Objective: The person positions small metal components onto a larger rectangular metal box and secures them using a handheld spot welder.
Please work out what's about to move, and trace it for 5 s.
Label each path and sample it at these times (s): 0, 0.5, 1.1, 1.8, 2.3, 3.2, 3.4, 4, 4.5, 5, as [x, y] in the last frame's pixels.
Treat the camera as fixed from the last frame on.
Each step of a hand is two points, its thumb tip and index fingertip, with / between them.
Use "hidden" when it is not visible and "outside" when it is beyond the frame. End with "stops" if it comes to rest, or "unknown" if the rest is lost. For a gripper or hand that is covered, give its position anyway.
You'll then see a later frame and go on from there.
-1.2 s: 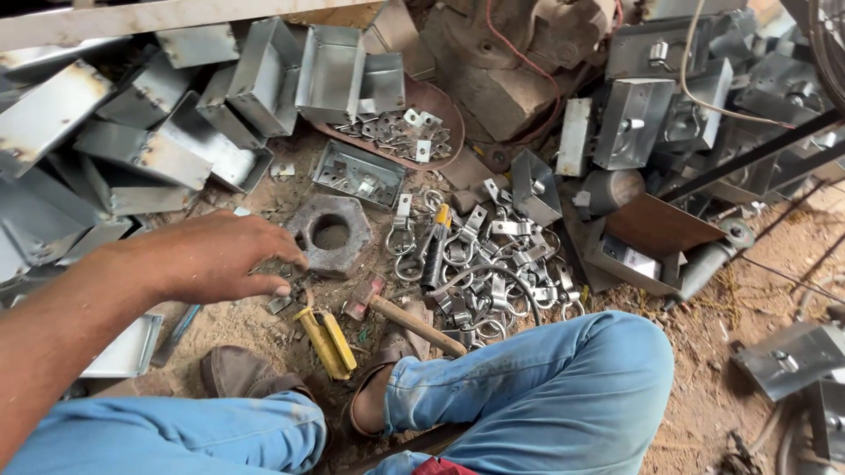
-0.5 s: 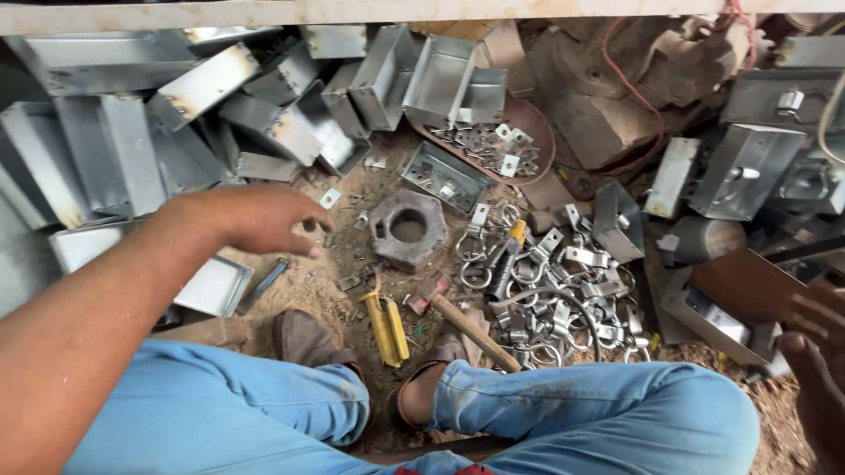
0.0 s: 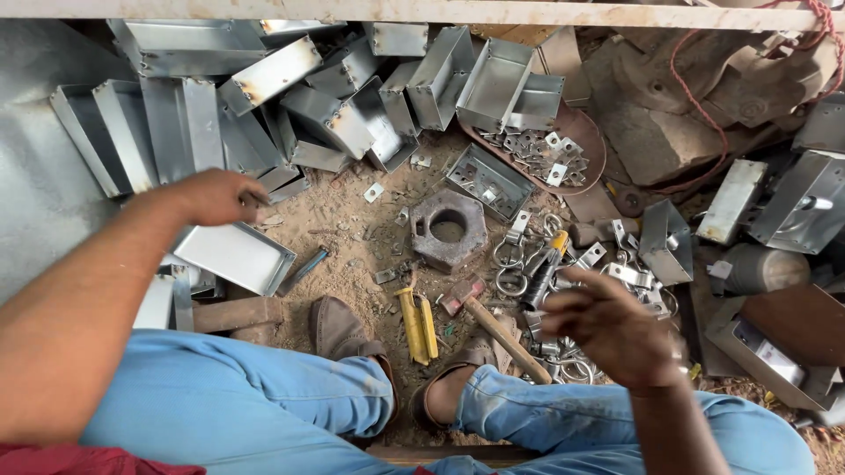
shallow rectangular metal box: [235, 257] [245, 264] [309, 225] [446, 223] [451, 220] [432, 159] [444, 186] [447, 220] stops
wooden-handled hammer: [491, 325] [491, 325] [489, 316] [486, 317] [486, 317] [487, 314] [484, 313] [551, 254] stops
left hand: [262, 220]/[266, 199] [243, 245]/[242, 246] [298, 208]/[295, 212] [420, 224]/[413, 225] [433, 236]/[421, 236] [442, 190]/[449, 198] [429, 207]/[427, 221] [427, 237]/[418, 244] [433, 235]/[422, 247] [316, 258]/[315, 254]
right hand: [643, 322]/[558, 271] [490, 350]/[488, 319] [505, 336]/[506, 309] [503, 354]/[512, 329] [497, 351]/[509, 327] [499, 350]/[511, 329] [497, 345]/[509, 340] [524, 307]/[531, 311] [531, 303]/[538, 313] [533, 303]/[541, 314]

